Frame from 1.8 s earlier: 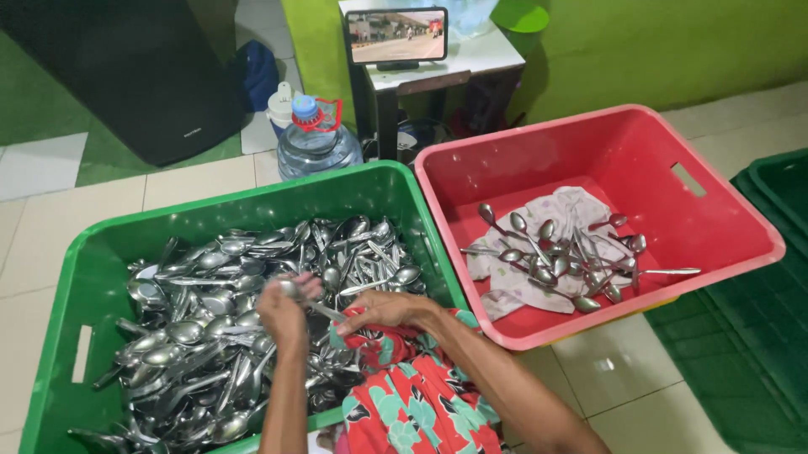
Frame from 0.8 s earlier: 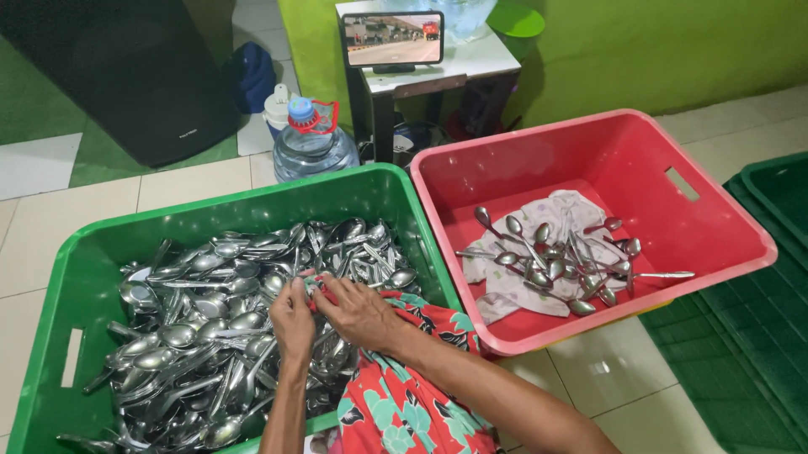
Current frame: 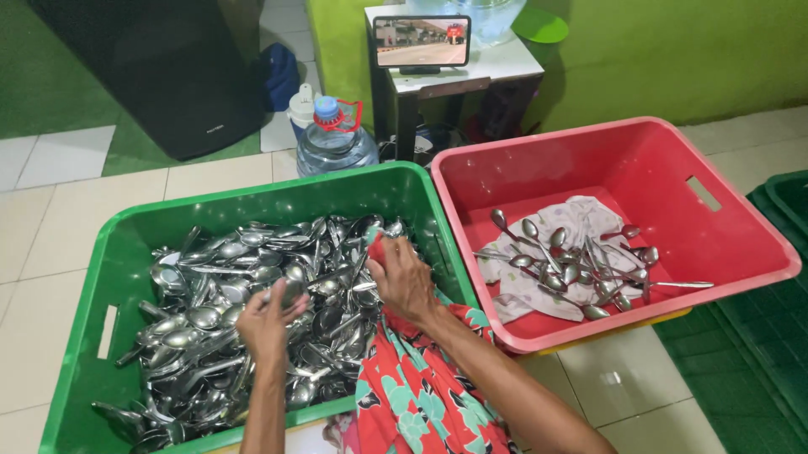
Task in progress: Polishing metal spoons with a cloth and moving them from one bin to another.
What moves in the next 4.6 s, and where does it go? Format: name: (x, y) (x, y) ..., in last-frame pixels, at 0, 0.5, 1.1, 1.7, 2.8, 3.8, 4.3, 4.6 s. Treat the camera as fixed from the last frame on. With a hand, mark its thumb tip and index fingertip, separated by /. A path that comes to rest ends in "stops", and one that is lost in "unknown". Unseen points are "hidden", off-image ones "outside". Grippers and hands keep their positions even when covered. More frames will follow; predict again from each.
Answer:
small bunch of metal spoons: (284, 298) (300, 298) (331, 276) (343, 280) (347, 284) (338, 285) (320, 303) (327, 292)
left hand: (274, 285)/(278, 293) (279, 290)/(285, 291) (336, 279)/(344, 264) (345, 285)/(357, 298) (351, 302)/(351, 294) (317, 269)/(337, 267) (288, 273)/(306, 272) (314, 274)/(328, 272)
right hand: (366, 259)/(379, 246) (352, 287)/(334, 263) (353, 289)/(354, 279) (354, 275)/(358, 266) (358, 272)/(351, 265) (349, 276)/(345, 261) (347, 336)/(346, 332) (344, 309)/(333, 290)

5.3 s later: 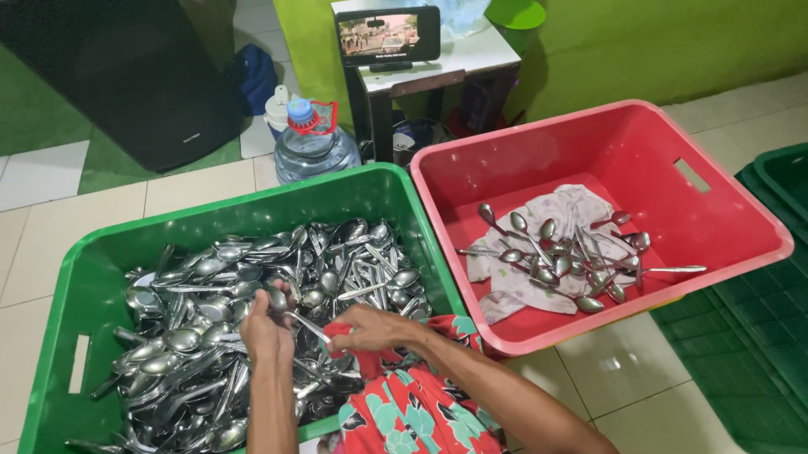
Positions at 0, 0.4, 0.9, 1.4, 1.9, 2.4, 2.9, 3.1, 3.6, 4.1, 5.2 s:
small bunch of metal spoons: (295, 315) (278, 308) (292, 309) (282, 298) (284, 284) (339, 296) (345, 285) (319, 278) (367, 264) (317, 304) (229, 278)
left hand: (255, 292)/(269, 287) (278, 304)/(271, 312) (275, 303)/(276, 314) (302, 294)/(302, 284) (290, 303)/(305, 307) (332, 310)/(334, 297) (341, 310)/(346, 311) (322, 302)/(314, 278) (367, 316)/(372, 335) (293, 272)/(309, 263) (210, 264)/(219, 269)
right hand: (335, 353)/(349, 355) (370, 257)/(370, 258) (338, 298)/(326, 279) (335, 306)/(326, 279) (361, 289)/(347, 251) (375, 253)/(365, 240) (367, 262)/(360, 257) (366, 269)/(357, 266) (360, 265)/(365, 275) (332, 318)/(345, 333) (368, 279)/(361, 282)

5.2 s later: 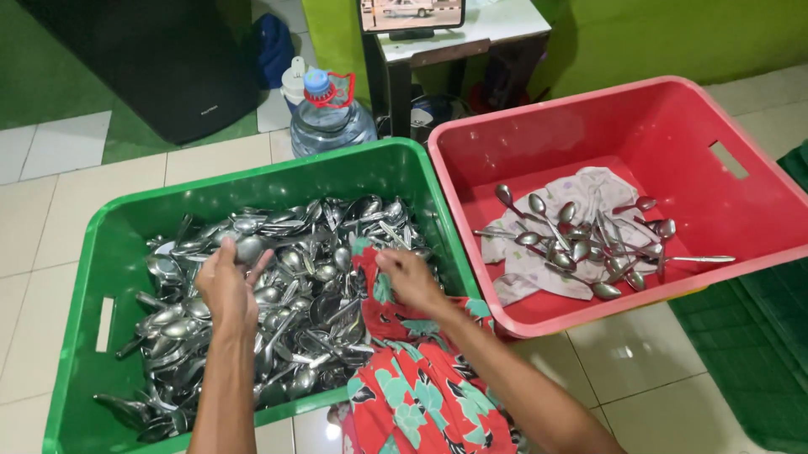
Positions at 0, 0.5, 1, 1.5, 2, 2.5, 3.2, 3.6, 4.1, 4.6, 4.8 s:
red floral cloth: (414, 376) (414, 343) (412, 360) (387, 390) (429, 370) (422, 365) (412, 379) (420, 351) (413, 356) (404, 383) (405, 381)
small bunch of metal spoons: hidden hidden hidden hidden hidden hidden hidden (367, 245) (340, 255) (342, 279) (348, 278)
left hand: (222, 239)/(230, 244) (357, 248)/(373, 252) (322, 362)/(358, 354) (272, 393)/(294, 380) (362, 324)/(379, 333) (370, 319)/(373, 328) (338, 290)/(336, 288) (380, 261)/(383, 254) (353, 273)/(352, 265) (339, 293)/(349, 308) (346, 294)/(354, 310)
right hand: (378, 259)/(371, 262) (394, 208)/(388, 215) (411, 263)/(399, 259) (421, 363)/(398, 337) (439, 287)/(425, 265) (418, 286)/(415, 281) (407, 275)/(417, 260) (419, 261)/(411, 263) (408, 252)/(405, 233) (357, 272)/(354, 263) (364, 262)/(362, 252)

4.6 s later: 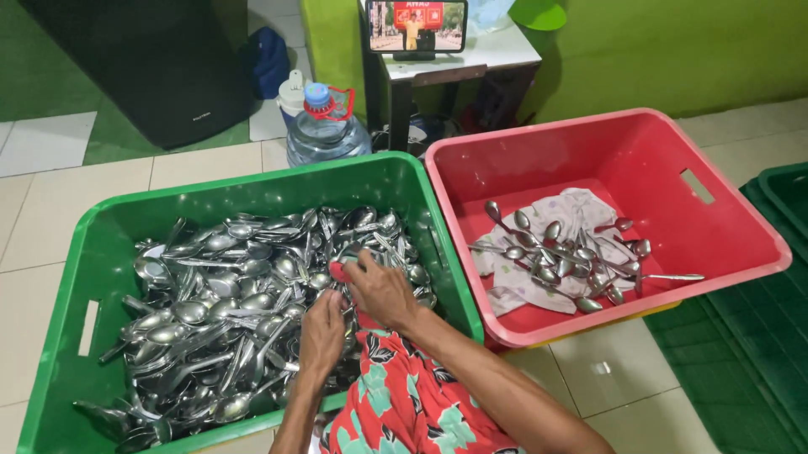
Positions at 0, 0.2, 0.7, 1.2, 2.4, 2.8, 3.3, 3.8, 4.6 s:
small bunch of metal spoons: (340, 280) (346, 279) (350, 271) (348, 278) (340, 271) (345, 275) (347, 270) (360, 274) (338, 260)
left hand: (336, 294)/(345, 310) (343, 295)/(350, 311) (335, 295)/(349, 308) (340, 299)/(348, 312) (330, 296)/(337, 293) (338, 297)/(347, 302) (336, 296)/(349, 305) (349, 299)/(355, 314) (339, 288)/(358, 294)
right hand: (354, 273)/(352, 265) (363, 264)/(361, 254) (374, 259)/(376, 238) (364, 257)/(351, 249) (377, 256)/(369, 243) (356, 273)/(356, 269) (381, 251)/(377, 250) (385, 247)/(373, 244) (385, 247)/(373, 258)

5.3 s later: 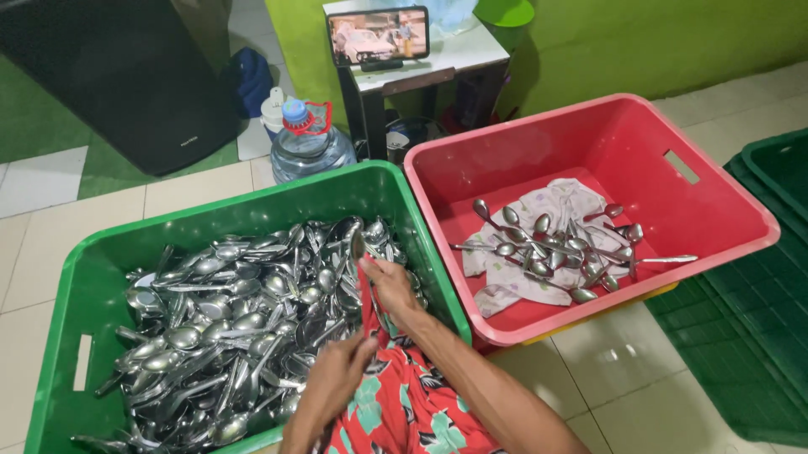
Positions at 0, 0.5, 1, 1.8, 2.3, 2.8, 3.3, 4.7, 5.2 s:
red floral cloth: (398, 393) (390, 398) (388, 386) (388, 391) (384, 387) (383, 379) (388, 386) (392, 361) (393, 380)
small bunch of metal spoons: (362, 267) (306, 304) (286, 309) (290, 308) (311, 296) (298, 297) (336, 268) (348, 269) (359, 284)
left hand: (369, 331)/(370, 350) (284, 273)/(306, 286) (257, 283)/(282, 293) (256, 287)/(266, 282) (297, 282)/(310, 279) (292, 292)/(295, 284) (333, 297)/(344, 306) (344, 293)/(356, 302) (358, 300)/(372, 314)
right hand: (362, 261)/(357, 268) (318, 320)/(331, 338) (315, 281)/(321, 300) (320, 324)/(329, 336) (327, 310)/(338, 324) (359, 301)/(354, 281) (341, 281)/(341, 274) (382, 243)/(363, 240) (364, 259)/(367, 264)

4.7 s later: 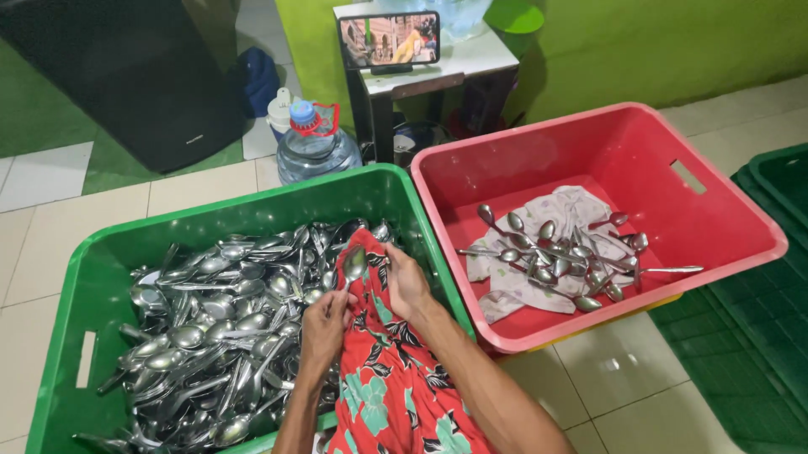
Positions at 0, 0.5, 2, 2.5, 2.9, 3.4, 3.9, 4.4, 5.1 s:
red floral cloth: (394, 366) (395, 385) (379, 396) (384, 380) (389, 395) (385, 398) (385, 397) (384, 396) (384, 382)
small bunch of metal spoons: (351, 272) (362, 288) (309, 294) (278, 296) (301, 290) (301, 297) (310, 301) (300, 278) (323, 273)
left hand: (347, 297)/(358, 306) (360, 304)/(374, 319) (286, 268)/(312, 285) (248, 277)/(286, 278) (287, 270)/(316, 257) (279, 279)/(297, 275) (290, 275)/(310, 282) (316, 274)/(336, 278) (357, 285)/(338, 292)
right hand: (385, 247)/(366, 244) (367, 263)/(370, 268) (321, 316)/(332, 337) (363, 280)/(355, 297) (303, 308)/(304, 315) (314, 323)/(314, 320) (321, 318)/(329, 331) (334, 309)/(334, 324) (359, 279)/(359, 269)

